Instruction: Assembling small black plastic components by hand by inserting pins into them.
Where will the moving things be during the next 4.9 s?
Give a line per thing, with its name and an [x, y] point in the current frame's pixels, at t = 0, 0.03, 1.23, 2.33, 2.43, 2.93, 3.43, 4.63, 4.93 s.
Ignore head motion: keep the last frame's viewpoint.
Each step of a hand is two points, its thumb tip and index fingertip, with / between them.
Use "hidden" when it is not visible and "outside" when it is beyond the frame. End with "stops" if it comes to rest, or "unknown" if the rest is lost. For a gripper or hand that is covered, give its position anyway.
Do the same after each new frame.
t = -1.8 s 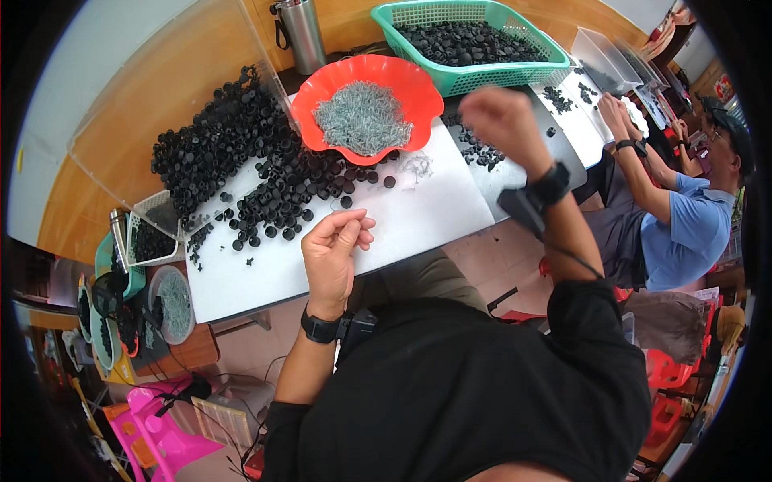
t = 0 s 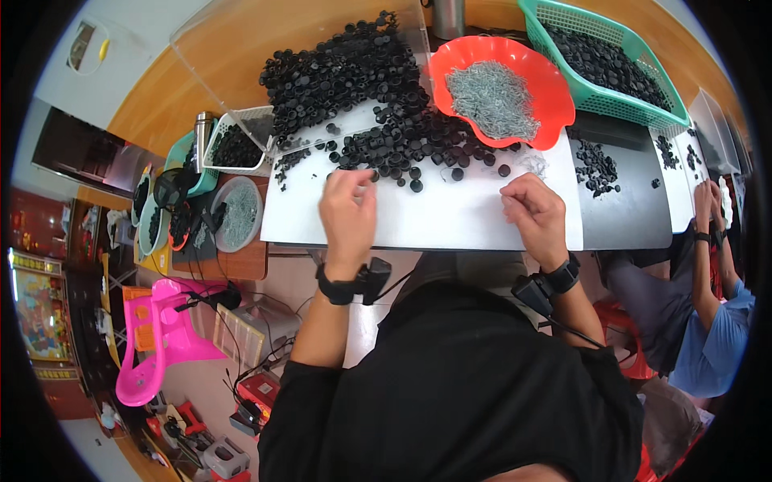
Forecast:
small black plastic insert with pin: hidden hidden hidden [472, 203] [474, 203] [474, 208] [484, 197] [492, 196] [476, 198]
round black plastic cap: hidden hidden hidden hidden hidden hidden hidden [417, 186] [448, 189]
left hand: [373, 189]/[372, 175] [362, 186]/[360, 174] [377, 135]/[373, 128] [468, 210]/[472, 190] [468, 210]/[473, 192] [467, 210]/[475, 197] [484, 209]/[479, 173] [422, 194]/[408, 185] [454, 195]/[442, 183]
right hand: [507, 201]/[505, 197] [507, 201]/[506, 197] [507, 201]/[507, 197] [485, 211]/[483, 206] [486, 211]/[483, 209] [483, 208]/[482, 207] [496, 193]/[486, 197] [502, 195]/[497, 190] [486, 197]/[476, 191]

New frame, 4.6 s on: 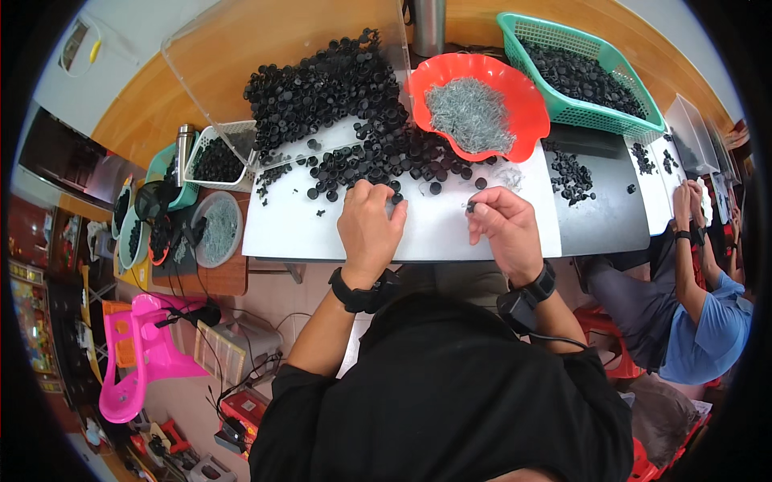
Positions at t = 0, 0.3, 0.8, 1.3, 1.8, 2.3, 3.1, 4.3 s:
small black plastic insert with pin: [470, 207] [455, 209] [473, 213] [461, 209] [455, 211] [454, 212] [456, 212] [463, 201]
round black plastic cap: [397, 199] [428, 201] [448, 211] [440, 206] [443, 208] [450, 210] [453, 212] [458, 201]
left hand: [401, 207]/[388, 198] [433, 208]/[421, 195] [442, 206]/[451, 194] [431, 209]/[440, 191] [436, 213]/[441, 194] [445, 218]/[447, 198] [450, 219]/[456, 202] [438, 203]/[445, 196]
right hand: [481, 206]/[475, 201] [464, 208]/[455, 203] [479, 213]/[471, 207] [465, 215]/[465, 208] [463, 216]/[461, 208] [464, 218]/[461, 212] [462, 214]/[466, 210] [464, 212]/[464, 196]

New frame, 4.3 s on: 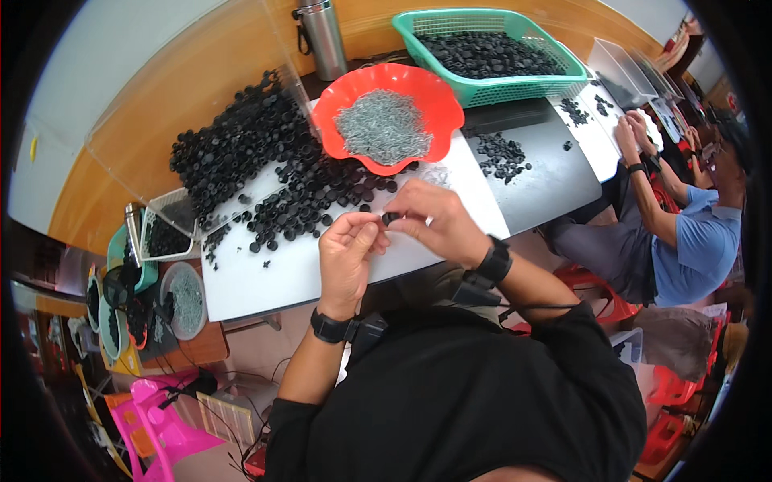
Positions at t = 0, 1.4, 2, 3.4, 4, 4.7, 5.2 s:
left hand: [371, 225]/[376, 216] [353, 236]/[362, 231] [268, 230]/[268, 223] [244, 238]/[239, 225] [273, 197]/[263, 191] [274, 204]/[266, 195] [274, 205]/[269, 198]
right hand: [398, 226]/[393, 211] [437, 199]/[437, 199] [411, 214]/[410, 216] [415, 214]/[414, 214] stops

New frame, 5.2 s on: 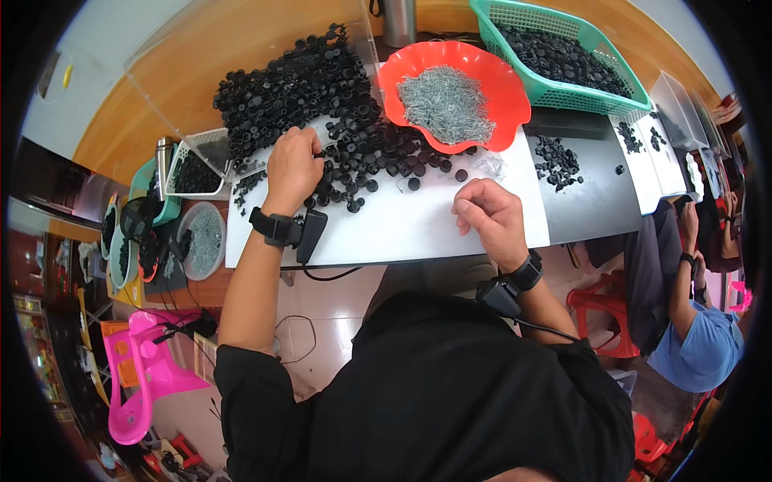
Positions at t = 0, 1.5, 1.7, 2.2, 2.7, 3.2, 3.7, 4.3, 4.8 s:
small black plastic insert with pin: hidden [428, 206] [427, 205] [425, 204] [421, 203] [425, 192] [455, 189] [464, 186] [464, 186]
left hand: [316, 161]/[312, 153] [423, 206]/[426, 195] [423, 206]/[425, 195] [419, 204]/[422, 195] [415, 205]/[420, 195] [414, 191]/[419, 183] [428, 199]/[437, 201] [344, 146]/[348, 134] [313, 154]/[319, 144]
right hand: [460, 205]/[459, 204] [438, 203]/[440, 200] [439, 202]/[442, 198] [436, 201]/[439, 199] [433, 204]/[435, 200] [432, 210]/[438, 190] [458, 199]/[457, 184] [469, 191]/[464, 176] unknown

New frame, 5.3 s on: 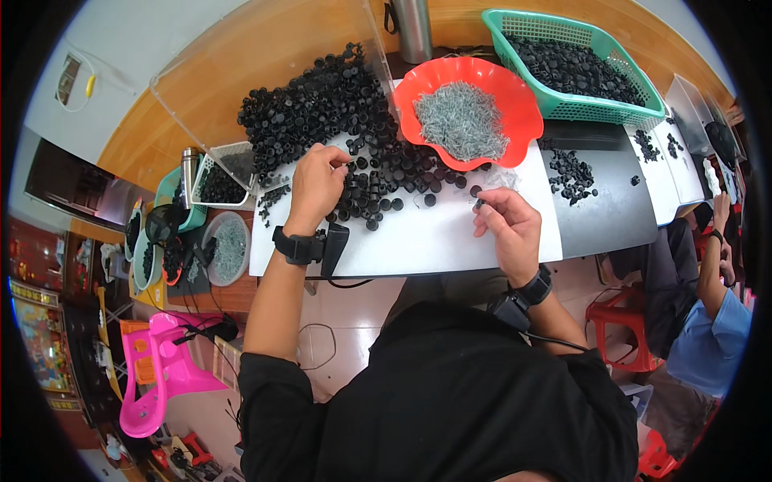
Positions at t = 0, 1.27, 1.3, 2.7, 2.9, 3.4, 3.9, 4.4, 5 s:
small black plastic insert with pin: [479, 202] [470, 208] [471, 207] [475, 210] [471, 213] [456, 216] stops
round black plastic cap: hidden [441, 206] [436, 206] [459, 207] [455, 208] [440, 214] [443, 212] [452, 214] [454, 217]
left hand: [342, 169]/[345, 162] [446, 215]/[445, 201] [443, 216]/[441, 201] [452, 217]/[455, 196] [450, 218]/[453, 200] [431, 217]/[443, 201] [435, 220]/[444, 201] [444, 220]/[451, 202] [449, 225]/[457, 208]
right hand: [484, 208]/[480, 196] [479, 212]/[470, 201] [479, 212]/[471, 201] [479, 214]/[473, 203] [477, 218]/[471, 205] [461, 227]/[461, 214] [455, 224]/[458, 217] [464, 220]/[464, 214] [466, 219]/[467, 217]

